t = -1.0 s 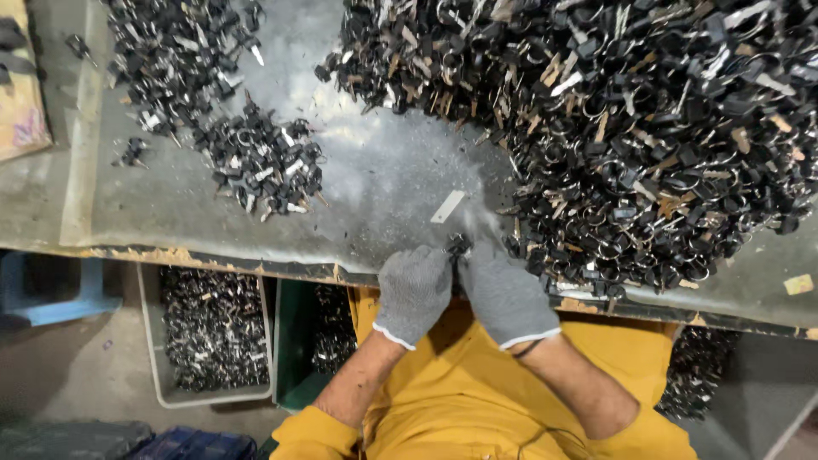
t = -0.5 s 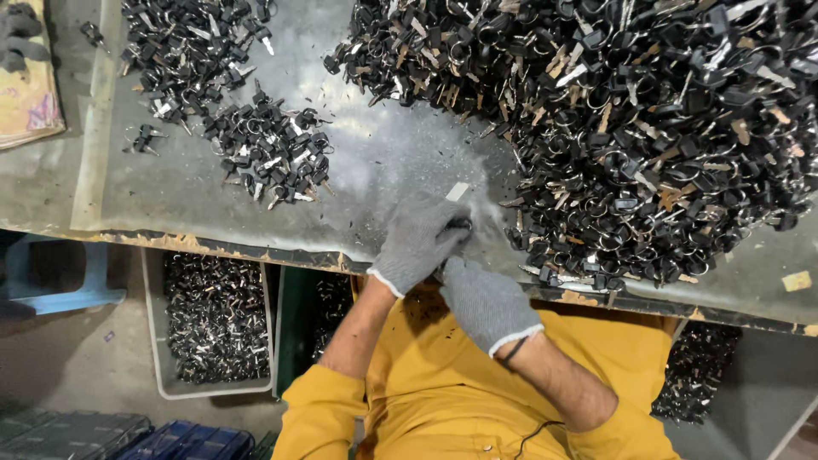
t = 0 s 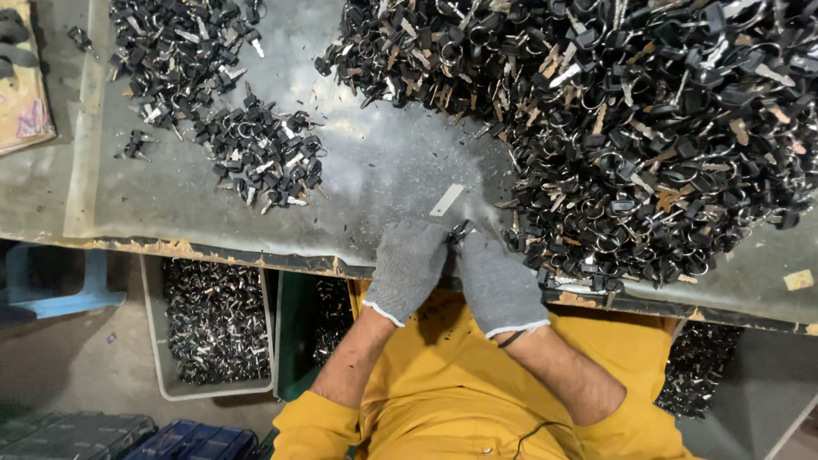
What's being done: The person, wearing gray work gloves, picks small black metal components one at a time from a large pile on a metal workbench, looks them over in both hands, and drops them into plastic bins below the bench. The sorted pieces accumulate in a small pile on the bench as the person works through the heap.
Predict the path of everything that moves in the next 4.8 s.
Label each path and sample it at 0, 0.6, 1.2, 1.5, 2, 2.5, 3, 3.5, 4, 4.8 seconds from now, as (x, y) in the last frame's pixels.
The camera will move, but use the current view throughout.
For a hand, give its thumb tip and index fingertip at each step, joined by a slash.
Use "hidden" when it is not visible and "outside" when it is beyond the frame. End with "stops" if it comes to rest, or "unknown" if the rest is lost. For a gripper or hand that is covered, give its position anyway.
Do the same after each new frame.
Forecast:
black-headed keys on a ring: (458, 234) (457, 232) (456, 228) (457, 229) (458, 241) (464, 237) (407, 214) hidden hidden hidden
small metal hand tool: hidden hidden hidden hidden hidden hidden (470, 247) (469, 258) (466, 257) (477, 295)
small pile of black-headed keys: (265, 153) (265, 153) (265, 153) (265, 153) (265, 153) (265, 153) (265, 153) (199, 124) (174, 79) (190, 79)
left hand: (441, 243)/(446, 234) (446, 245)/(444, 232) (437, 247)/(456, 229) (440, 249)/(444, 231) (445, 256)/(442, 252) (445, 256)/(442, 252) (408, 230)/(401, 221) (287, 107)/(257, 72) (219, 112)/(126, 108) outside
right hand: (466, 255)/(479, 246) (471, 254)/(483, 214) (471, 260)/(481, 254) (463, 252)/(480, 234) (463, 265)/(478, 245) (470, 262)/(488, 240) (468, 264)/(484, 228) (464, 271)/(474, 219) (460, 266)/(471, 226) (467, 289)/(485, 288)

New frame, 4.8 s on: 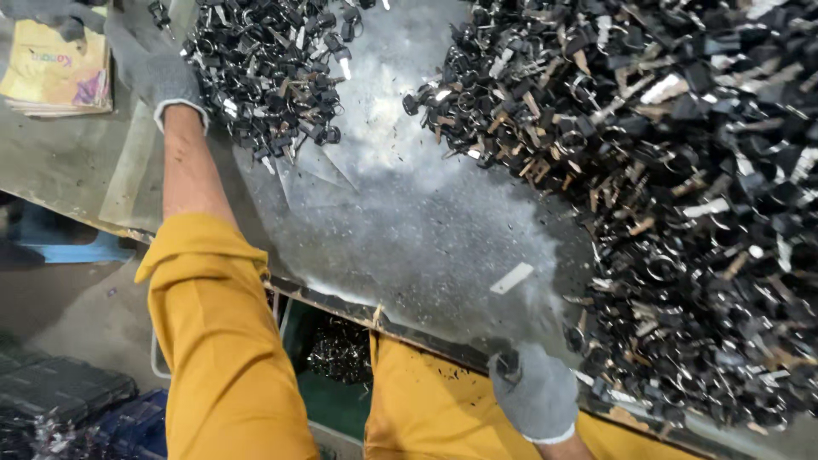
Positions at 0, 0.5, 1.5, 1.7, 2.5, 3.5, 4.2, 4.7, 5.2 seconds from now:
black-headed keys on a ring: hidden hidden hidden hidden (539, 310) (523, 322) (526, 320) (533, 311) (528, 334)
small metal hand tool: (507, 367) (507, 384) (511, 389) (539, 399) (547, 366) hidden hidden hidden hidden
right hand: (498, 357)/(518, 362) (489, 368)/(506, 369) (504, 406)/(520, 385) (539, 420)/(553, 403) (542, 383)/(560, 366) (537, 353)/(541, 344) (529, 346)/(536, 339) (530, 355)/(535, 343) (529, 370)/(544, 361)

